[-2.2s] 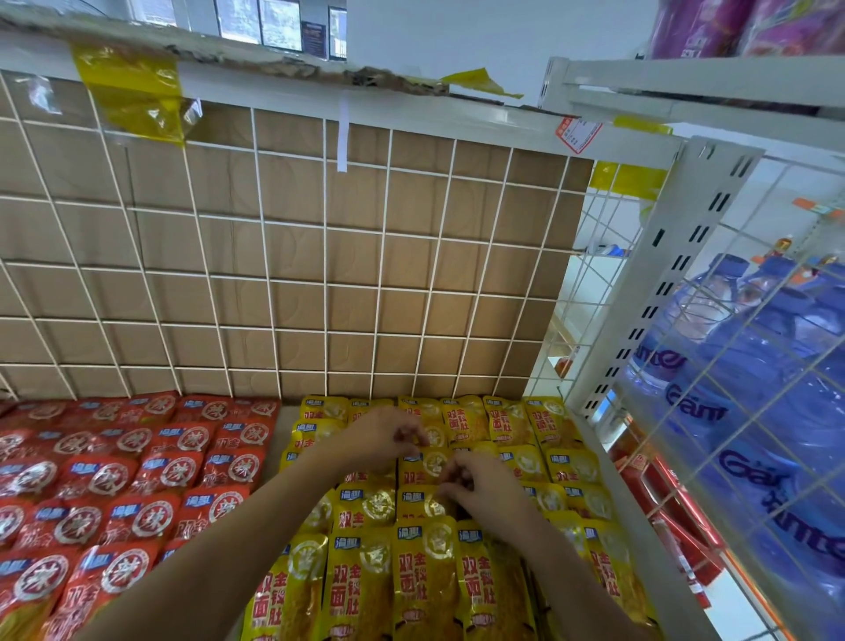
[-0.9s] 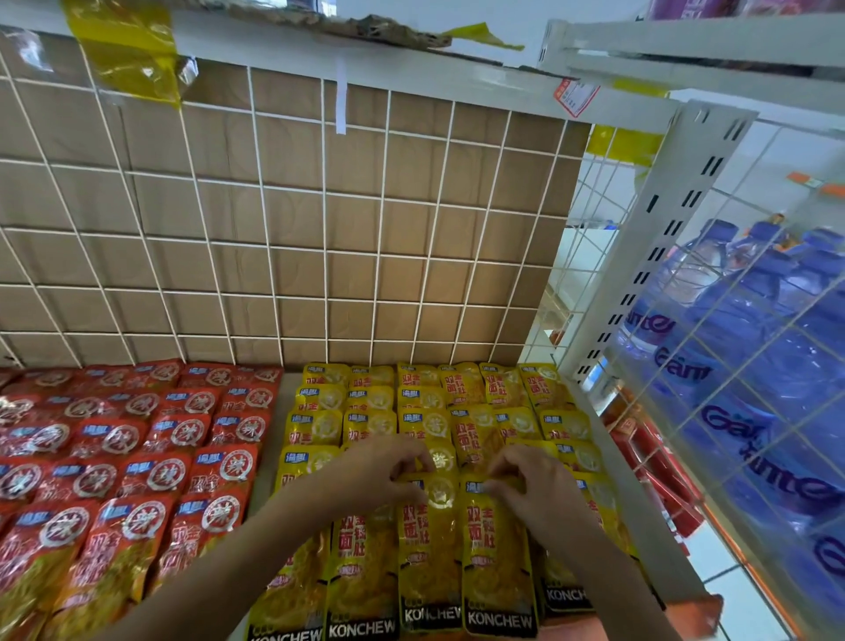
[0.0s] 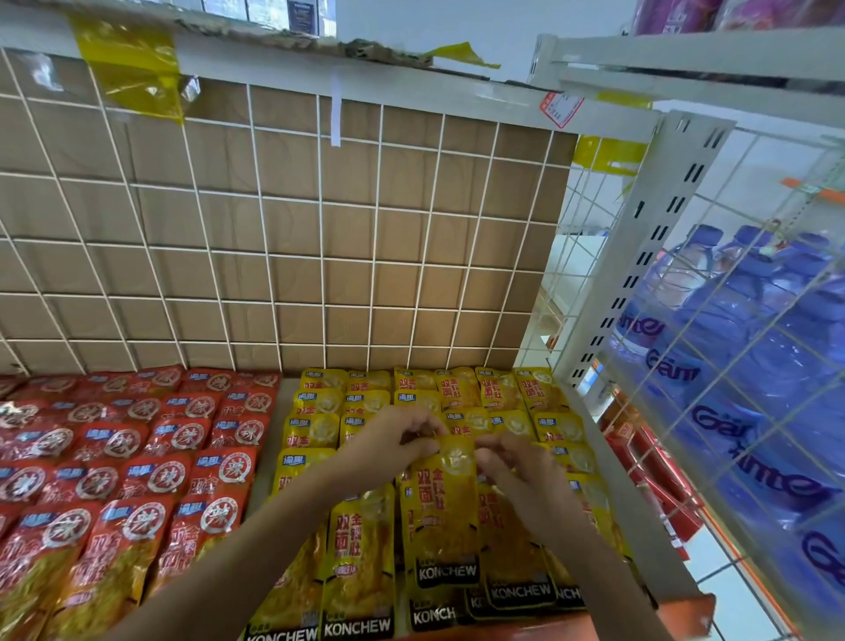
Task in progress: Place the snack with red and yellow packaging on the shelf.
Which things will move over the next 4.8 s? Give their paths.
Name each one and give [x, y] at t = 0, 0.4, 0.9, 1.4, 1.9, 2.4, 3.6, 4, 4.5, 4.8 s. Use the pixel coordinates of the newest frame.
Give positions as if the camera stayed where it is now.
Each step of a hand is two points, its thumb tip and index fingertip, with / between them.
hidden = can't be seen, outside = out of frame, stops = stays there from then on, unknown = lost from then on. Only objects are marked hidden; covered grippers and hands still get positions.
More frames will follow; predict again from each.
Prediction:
yellow KONCHEW snack packet: [444, 513] [510, 500] [520, 510] [514, 530] stops
yellow KONCHEW snack packet: [510, 542] [484, 545] stops
left hand: [438, 439]/[449, 437] [418, 424]/[432, 418] [404, 432]/[412, 423] [423, 450]/[422, 434] [420, 447]/[418, 435] [417, 445]/[419, 433] [417, 442]/[419, 433] [416, 443]/[417, 436] [388, 418]/[398, 414] [358, 402]/[369, 396]
right hand: [471, 453]/[470, 449] [502, 459]/[529, 424] [503, 479]/[511, 447] [428, 474]/[438, 452] [435, 465]/[429, 460] [416, 492]/[424, 464] [415, 481]/[418, 473] [411, 485]/[417, 469] [472, 449]/[473, 441] [495, 461]/[495, 453]

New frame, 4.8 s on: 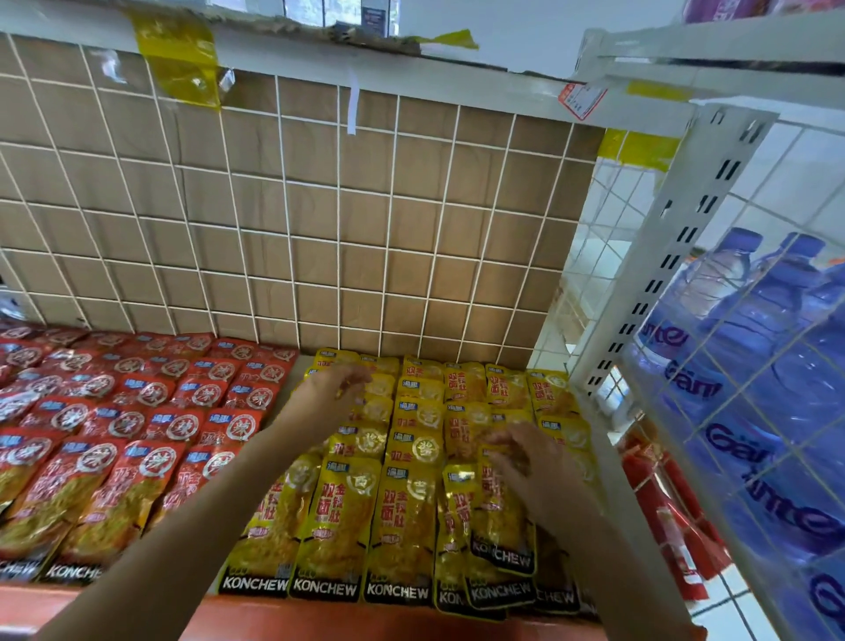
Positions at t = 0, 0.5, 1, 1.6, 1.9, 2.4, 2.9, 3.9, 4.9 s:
yellow KONCHEW snack packet: [463, 431] [463, 431] [463, 431] [463, 431] [463, 431] [463, 431] [464, 435] [468, 421] [465, 414]
left hand: [360, 382]/[371, 378] [426, 414]/[428, 399] [434, 427]/[441, 427] [423, 426]/[425, 422] [422, 424]/[425, 421] [428, 406]/[427, 403] [457, 388]/[457, 364] [453, 392]/[463, 368] [459, 397]/[469, 386]
right hand: [486, 455]/[486, 446] [509, 449]/[504, 433] [500, 439]/[496, 427] [419, 468]/[422, 451] [417, 467]/[423, 451] [436, 436]/[441, 430] [468, 410]/[481, 395] [474, 380]/[481, 379] [500, 425]/[500, 415]

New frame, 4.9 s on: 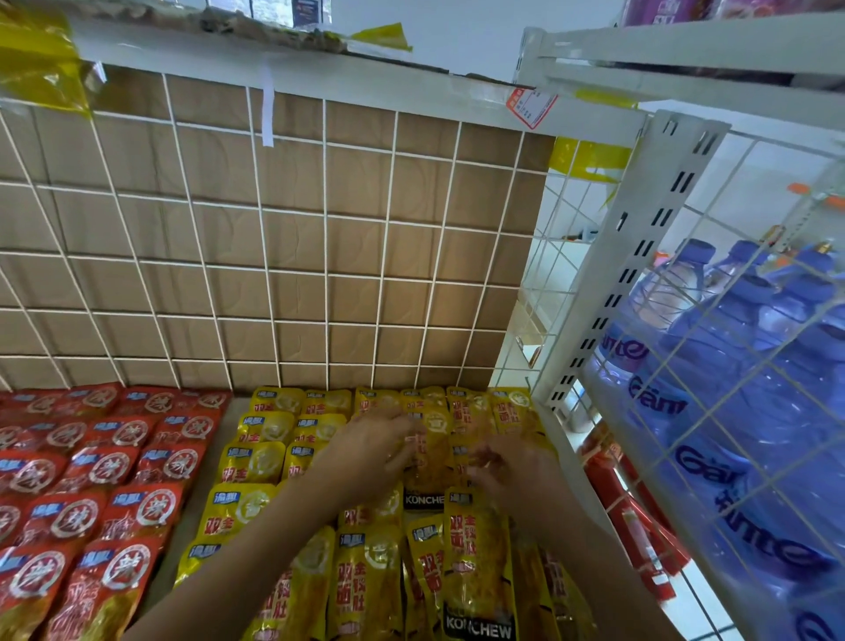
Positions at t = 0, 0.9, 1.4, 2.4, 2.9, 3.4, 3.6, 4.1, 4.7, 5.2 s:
yellow KONCHEW snack packet: [478, 566] [486, 574] [532, 571] [545, 564] [553, 562] [564, 568] [564, 568] [564, 568] hidden hidden
yellow KONCHEW snack packet: [429, 571] [457, 608] [497, 599] [507, 596] [504, 580] [520, 594] [526, 601] [544, 617] stops
yellow KONCHEW snack packet: [413, 595] [413, 595] [413, 595] [440, 636] [436, 622] [430, 619] [430, 617] [430, 621] [461, 568] [483, 540]
yellow KONCHEW snack packet: [426, 457] [429, 452] [429, 452] [429, 452] [429, 452] [429, 452] [429, 452] [429, 452] [429, 439] [431, 429]
left hand: [419, 438]/[429, 421] [442, 521]/[461, 489] [477, 509]/[491, 466] [428, 523]/[447, 504] [420, 502]/[437, 492] [418, 494]/[435, 487] [417, 492]/[434, 485] [418, 490]/[432, 482] [406, 457]/[425, 451] [413, 432]/[427, 419]
right hand: [466, 465]/[465, 451] [419, 579]/[454, 489] [460, 554]/[493, 477] [469, 556]/[502, 471] [467, 553]/[483, 487] [405, 575]/[437, 516] [408, 570]/[438, 513] [421, 558]/[435, 502] [475, 505]/[482, 511] [505, 490]/[509, 496]

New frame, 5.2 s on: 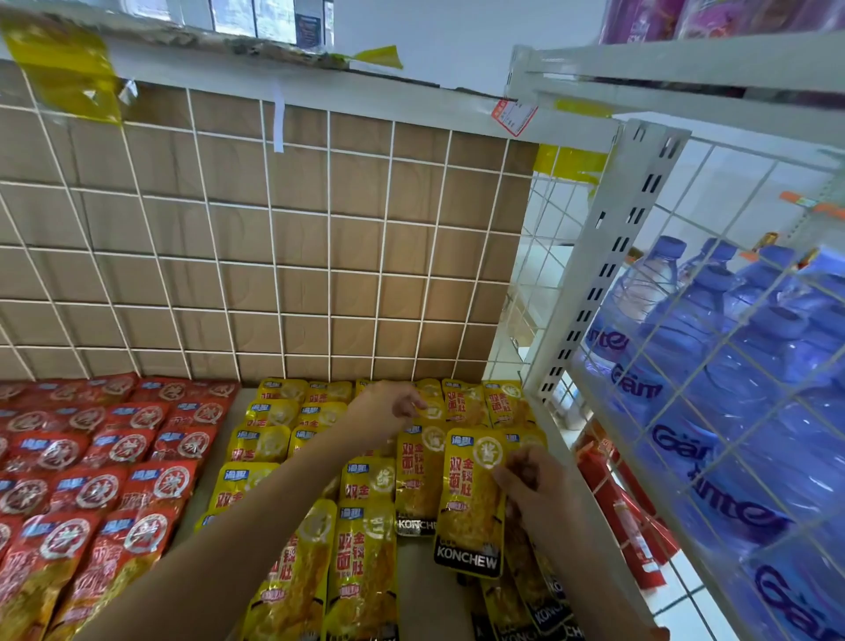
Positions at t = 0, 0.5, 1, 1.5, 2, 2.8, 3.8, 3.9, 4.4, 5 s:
yellow KONCHEW snack packet: [471, 502] [458, 497] [436, 491] [429, 497] [429, 510] [428, 512] [429, 528] [429, 522] [431, 522] [429, 531]
left hand: [410, 417]/[423, 405] [415, 416]/[420, 403] [408, 417]/[419, 411] [410, 421]/[420, 413] [408, 419]/[420, 413] [395, 423]/[401, 419] [417, 421]/[417, 413] [415, 421]/[417, 412] [415, 422]/[417, 416] [435, 410]/[435, 409]
right hand: [494, 466]/[497, 471] [478, 465]/[483, 469] [451, 456]/[462, 457] [434, 439]/[443, 422] [430, 448]/[435, 437] [427, 456]/[440, 445] [435, 466]/[440, 464] [440, 461]/[443, 463] [439, 462]/[438, 452] [522, 438]/[524, 441]

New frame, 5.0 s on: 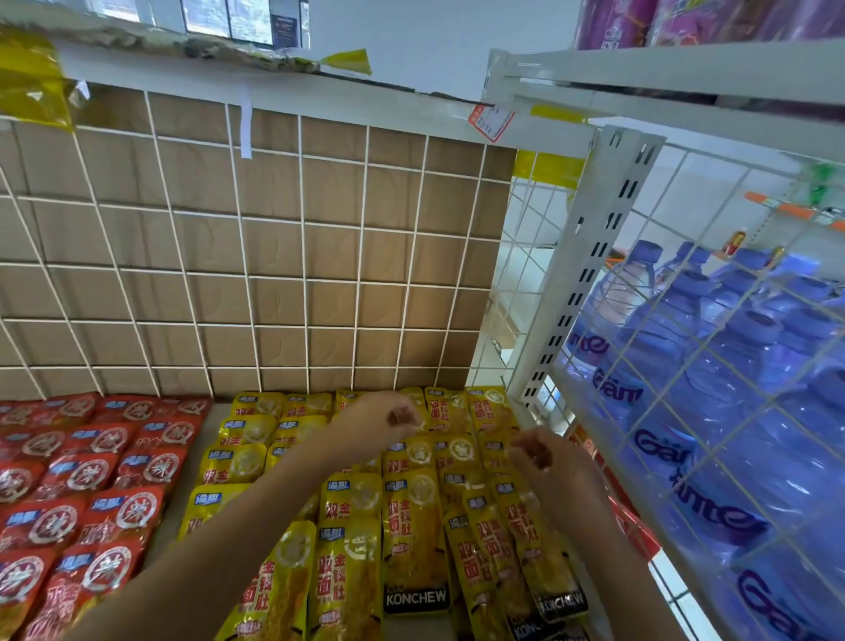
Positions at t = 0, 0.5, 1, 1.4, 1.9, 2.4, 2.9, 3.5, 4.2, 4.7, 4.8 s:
yellow KONCHEW snack packet: [541, 549] [539, 547] [546, 538] [462, 501] [417, 561] [416, 592] [421, 603] [419, 589] stops
yellow KONCHEW snack packet: [503, 563] [503, 563] [503, 563] [503, 563] [503, 563] [486, 584] [483, 586] [489, 594] stops
left hand: [419, 422]/[419, 421] [474, 466]/[478, 467] [464, 462]/[472, 454] [461, 486]/[445, 407] [403, 518]/[401, 482] [411, 550]/[403, 485] [424, 607]/[421, 498] [430, 613]/[429, 586] outside/[455, 560] [430, 627]/[446, 558] [429, 603]/[445, 538]
right hand: [507, 449]/[509, 452] [516, 542]/[543, 515] [547, 516]/[556, 510] [472, 479]/[483, 479] [485, 507]/[482, 487] [446, 562]/[469, 486] [449, 562]/[465, 488] [416, 473]/[424, 471] [425, 466]/[429, 467] [432, 453]/[433, 454] [448, 445]/[445, 444]

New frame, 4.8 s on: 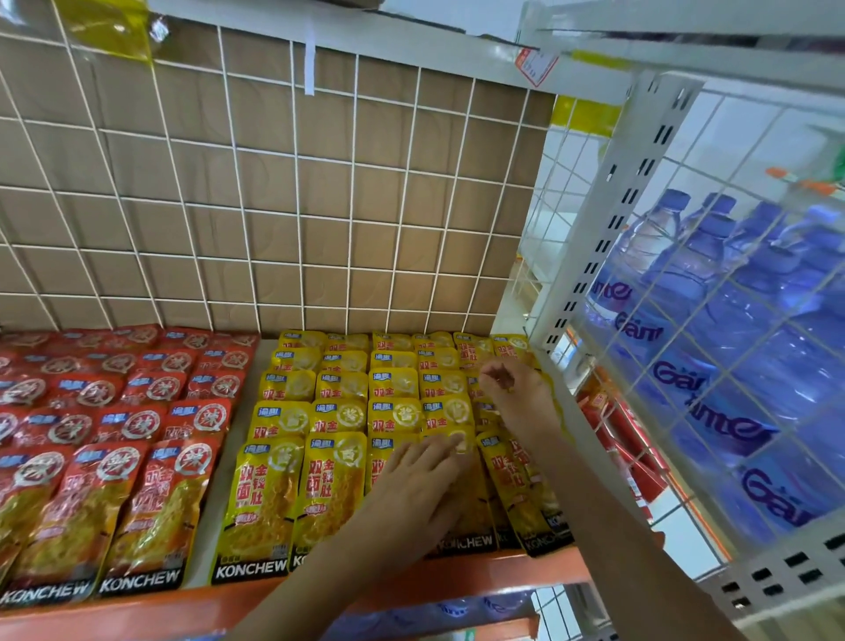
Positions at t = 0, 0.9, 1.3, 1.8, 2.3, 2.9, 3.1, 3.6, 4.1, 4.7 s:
yellow KONCHEW snack packet: [520, 492] [515, 492] [541, 486] [550, 489] stops
yellow KONCHEW snack packet: [487, 386] [487, 386] [487, 386] [487, 386] [487, 386] [487, 386] [487, 386] [485, 373] [482, 369] [482, 364]
left hand: [472, 490]/[482, 446] [478, 415]/[483, 379] [486, 420]/[489, 382] [473, 387]/[477, 358] [480, 372]/[478, 362] [477, 377]/[485, 369] [477, 364]/[489, 361] [478, 354]/[487, 352] [473, 353]/[473, 351] [463, 349]/[470, 348]
right hand: [482, 374]/[478, 373] [495, 473]/[493, 394] [517, 444]/[524, 398] [527, 433]/[545, 388] [518, 402]/[510, 392] [502, 400]/[498, 389] [503, 398]/[497, 390] [504, 382]/[499, 381] [498, 371]/[492, 371] [501, 367]/[491, 367]

